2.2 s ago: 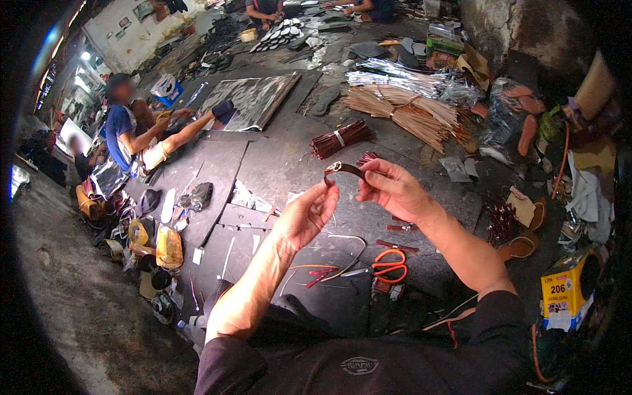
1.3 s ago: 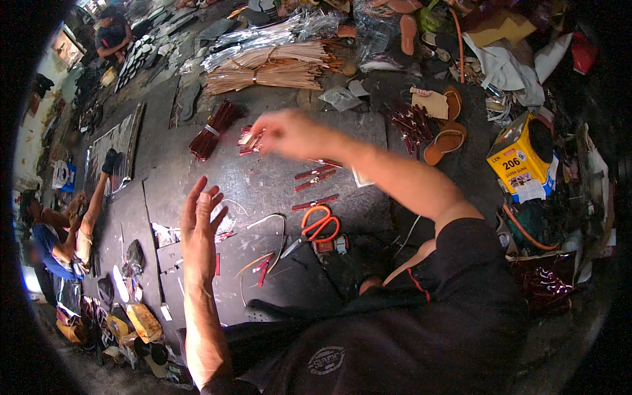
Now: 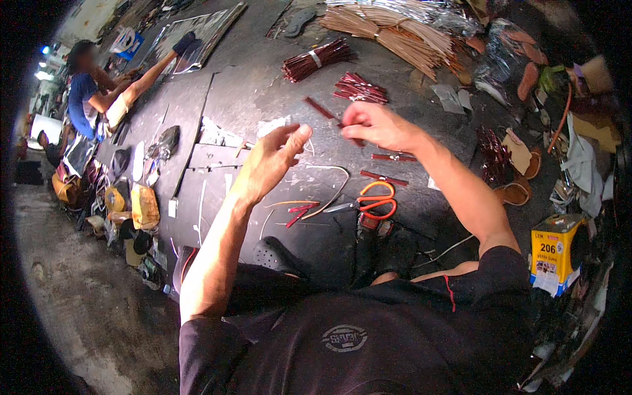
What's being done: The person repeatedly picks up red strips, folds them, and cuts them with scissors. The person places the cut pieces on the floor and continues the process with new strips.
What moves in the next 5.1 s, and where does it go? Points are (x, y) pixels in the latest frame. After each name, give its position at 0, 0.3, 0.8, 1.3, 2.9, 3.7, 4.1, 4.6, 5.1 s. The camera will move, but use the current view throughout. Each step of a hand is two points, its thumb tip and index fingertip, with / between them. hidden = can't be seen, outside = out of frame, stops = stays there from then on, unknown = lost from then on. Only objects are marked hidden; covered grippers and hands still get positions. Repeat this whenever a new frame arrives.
dark red strap with buckle: (334, 120) (250, 124) (232, 115) (263, 105) (305, 124) (296, 136) (288, 126) (286, 128) (295, 127)
long thin red and tan strip: (346, 182) (346, 182) (333, 180) (319, 100) (327, 128) (320, 143) (303, 144) (339, 169) (306, 142)
left hand: (305, 131)/(304, 131) (238, 110)/(251, 107) (216, 105)/(232, 101) (242, 103)/(262, 94) (304, 127)/(311, 115) (298, 136)/(303, 130) (291, 127)/(290, 119) (288, 128)/(283, 121) (297, 131)/(289, 117)
right hand: (346, 134)/(348, 129) (301, 154)/(304, 150) (321, 157)/(326, 156) (338, 106)/(328, 96) (323, 124)/(326, 127) (324, 138)/(332, 142) (329, 131)/(338, 127) (319, 136)/(330, 137) (312, 134)/(319, 111)

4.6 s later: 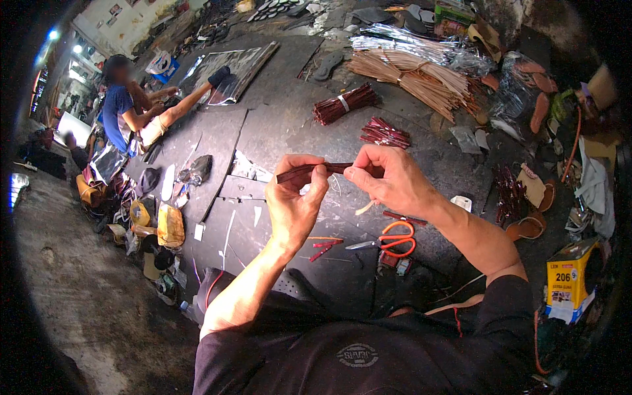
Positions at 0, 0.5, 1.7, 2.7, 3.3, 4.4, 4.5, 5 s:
orange-handled scissors: (388, 240) (388, 240) (388, 240) (379, 217) (368, 201) (388, 231) (394, 239) (394, 236)
dark red strap with buckle: (321, 169) (330, 168) (319, 166) (275, 144) (288, 145) (289, 138) (299, 143) (334, 171)
long thin red and tan strip: (365, 206) (338, 182) (333, 195) (315, 156) (328, 147) (313, 215) stops
left hand: (324, 169)/(319, 162) (332, 172)/(325, 159) (315, 160)/(313, 159) (266, 144)/(272, 137) (276, 146)/(286, 139) (276, 143)/(282, 136) (287, 147)/(291, 138) (332, 175)/(330, 169)
right hand: (350, 177)/(359, 178) (344, 175)/(350, 156) (349, 195)/(330, 182) (375, 234)/(373, 225) (366, 220)/(362, 205) (388, 240)/(391, 219) (394, 242)/(396, 228) (348, 178)/(352, 169)

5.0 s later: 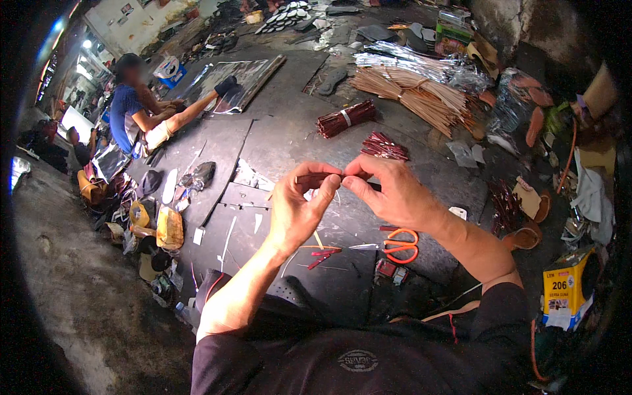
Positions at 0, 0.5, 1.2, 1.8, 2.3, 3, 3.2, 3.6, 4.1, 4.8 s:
dark red strap with buckle: (338, 176) (325, 164) (340, 147) (505, 138) hidden hidden hidden hidden hidden hidden
dark red strap with buckle: (418, 202) (418, 202) (418, 202) (418, 202) (418, 202) (314, 172) (286, 163) (254, 160) (254, 152) (325, 156)
long thin red and tan strip: (321, 229) (321, 229) (321, 229) (321, 229) (321, 229) (321, 229) (321, 229) (321, 229) (277, 177) (387, 187)
left hand: (336, 179)/(334, 174) (319, 171)/(319, 158) (316, 171)/(327, 165) (301, 165)/(310, 158) (328, 174)/(334, 170) (313, 167)/(320, 171) (279, 151)/(287, 150) (256, 150)/(264, 149) (247, 144)/(267, 145) (316, 155)/(330, 151)
right hand: (350, 181)/(354, 174) (363, 159)/(354, 160) (370, 161)/(352, 161) (512, 161)/(512, 158) (431, 196)/(432, 194) (344, 184)/(346, 179) (319, 194)/(324, 189) (315, 190)/(318, 187) (317, 160)/(316, 148) (376, 165)/(368, 162)

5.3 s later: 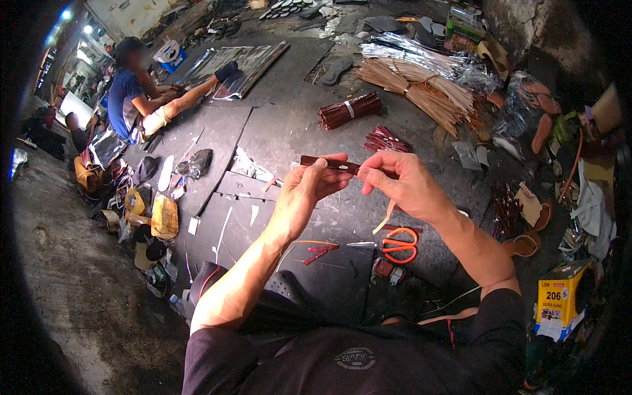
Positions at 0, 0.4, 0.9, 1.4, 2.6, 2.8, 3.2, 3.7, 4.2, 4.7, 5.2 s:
orange-handled scissors: (392, 245) (392, 245) (392, 245) (392, 245) (392, 245) (392, 245) (390, 249) (394, 204) (362, 196) (362, 194) (370, 190)
dark red strap with buckle: (334, 165) (331, 169) (335, 173) (336, 175) (324, 153) (296, 137) (285, 132) (275, 142) (292, 144) (292, 144) (288, 140)
long thin red and tan strip: (391, 205) (382, 211) (379, 215) (387, 214) (335, 177) (321, 166) (322, 159) (300, 143) (337, 130) (330, 128) (329, 126)
left hand: (322, 157)/(344, 158) (322, 162)/(344, 165) (339, 175)/(346, 171) (334, 171)/(343, 170) (324, 155)/(318, 143) (302, 142)/(297, 129) (287, 131)/(286, 124) (273, 138)/(276, 132) (278, 143)/(288, 137) (281, 143)/(289, 139) (276, 141)/(283, 134)
right hand: (364, 173)/(361, 176) (352, 176)/(353, 178) (352, 178)/(355, 183) (362, 181)/(367, 189) (350, 200)/(349, 191) (350, 217)/(350, 204) (393, 250)/(391, 237) (389, 209)/(392, 204) (356, 222)/(371, 180) (357, 222)/(373, 181) (363, 214)/(379, 177)

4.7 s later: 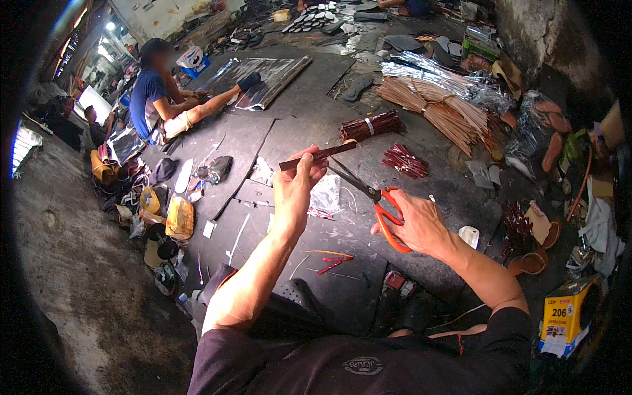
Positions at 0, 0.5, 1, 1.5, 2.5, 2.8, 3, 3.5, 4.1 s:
orange-handled scissors: (381, 205) (389, 202) (384, 198) (379, 200) (402, 250) stops
dark red strap with buckle: (318, 155) (315, 151) (324, 156) (326, 162) (358, 186) (362, 193) (361, 192) (511, 152) hidden
dark red strap with buckle: (444, 225) (444, 225) (444, 225) (444, 225) (444, 225) (444, 225) (444, 225) (444, 225) (430, 224)
long thin red and tan strip: (354, 142) (353, 140) (353, 142) (353, 144) (387, 170) (397, 178) stops
left hand: (308, 153)/(315, 150) (304, 150)/(310, 145) (313, 155)/(322, 149) (330, 164)/(329, 154) (359, 186)/(356, 183) (363, 193)/(360, 190) (359, 192)/(358, 187) (365, 195)/(364, 181) (357, 191)/(357, 182)
right hand: (374, 232)/(391, 194) (380, 224)/(397, 190) (374, 223)/(394, 185) (372, 220)/(389, 188) (387, 186)/(385, 184) (372, 197)/(372, 195) (368, 200)/(366, 202) (515, 168)/(518, 159) (430, 226)/(430, 220)

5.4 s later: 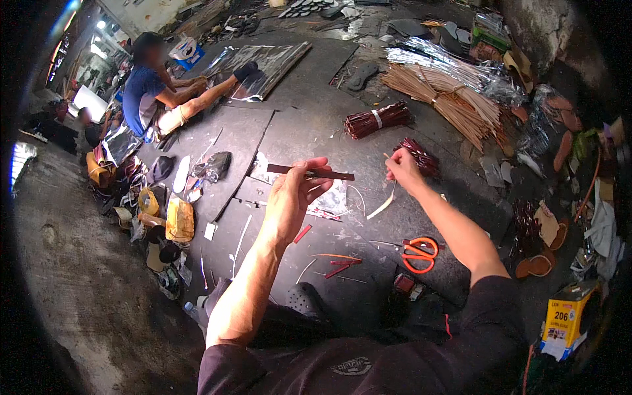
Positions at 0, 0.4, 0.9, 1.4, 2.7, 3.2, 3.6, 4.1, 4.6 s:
dark red strap with buckle: (311, 172) (378, 192) (402, 211) (396, 217) (402, 219) (396, 220) (404, 223) (398, 222) (376, 204)
long thin red and tan strip: (391, 193) (386, 180) (424, 200) (418, 206) (402, 228) (410, 239) (384, 218) (401, 238) (357, 205)
left hand: (310, 158)/(327, 158) (343, 170)/(358, 166) (355, 174)/(368, 176) (347, 177)/(366, 180) (375, 194)/(374, 190) (371, 195)/(370, 192) (373, 198)/(371, 192) (370, 199)/(368, 190) (354, 179)/(347, 173)
right hand: (390, 161)/(396, 160) (397, 186)/(388, 179) (402, 198)/(398, 196) (396, 200)/(393, 200) (393, 204)/(395, 209) (392, 206)/(395, 207) (386, 206)/(390, 195) (385, 204)/(385, 193) (368, 251)/(364, 233)

